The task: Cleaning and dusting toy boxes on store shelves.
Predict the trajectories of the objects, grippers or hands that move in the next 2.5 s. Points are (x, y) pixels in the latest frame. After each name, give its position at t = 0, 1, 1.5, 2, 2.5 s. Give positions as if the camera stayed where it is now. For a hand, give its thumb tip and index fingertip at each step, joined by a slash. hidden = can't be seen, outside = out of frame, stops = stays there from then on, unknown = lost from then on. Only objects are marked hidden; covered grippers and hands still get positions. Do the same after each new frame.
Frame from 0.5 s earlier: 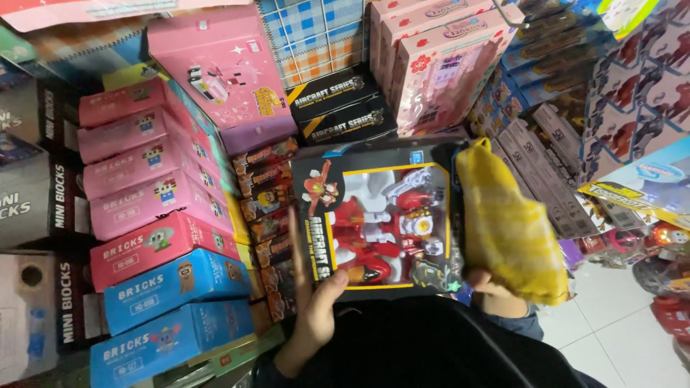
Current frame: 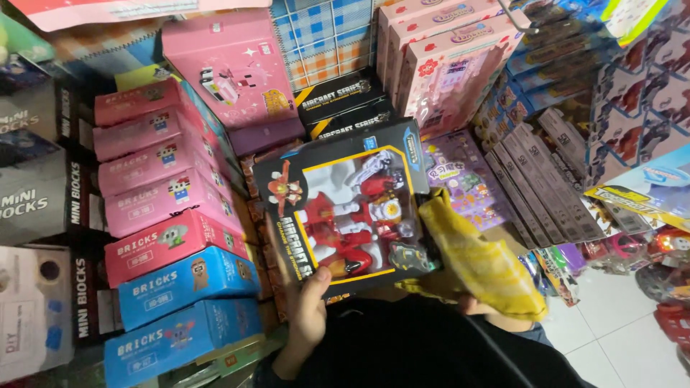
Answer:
black Aircraft Series robot toy box: (350, 212) (415, 266) (403, 215) (366, 232) (355, 234)
yellow checked cloth: (480, 262) (549, 189) (514, 191) (443, 212) (421, 198)
left hand: (326, 273)/(281, 223) (376, 356)/(322, 230) (335, 340)/(296, 236) (354, 301)/(306, 223) (359, 307)/(308, 227)
right hand: (483, 250)/(520, 207) (495, 256)/(496, 201) (474, 239)/(478, 207) (406, 276)/(412, 221) (397, 282)/(384, 214)

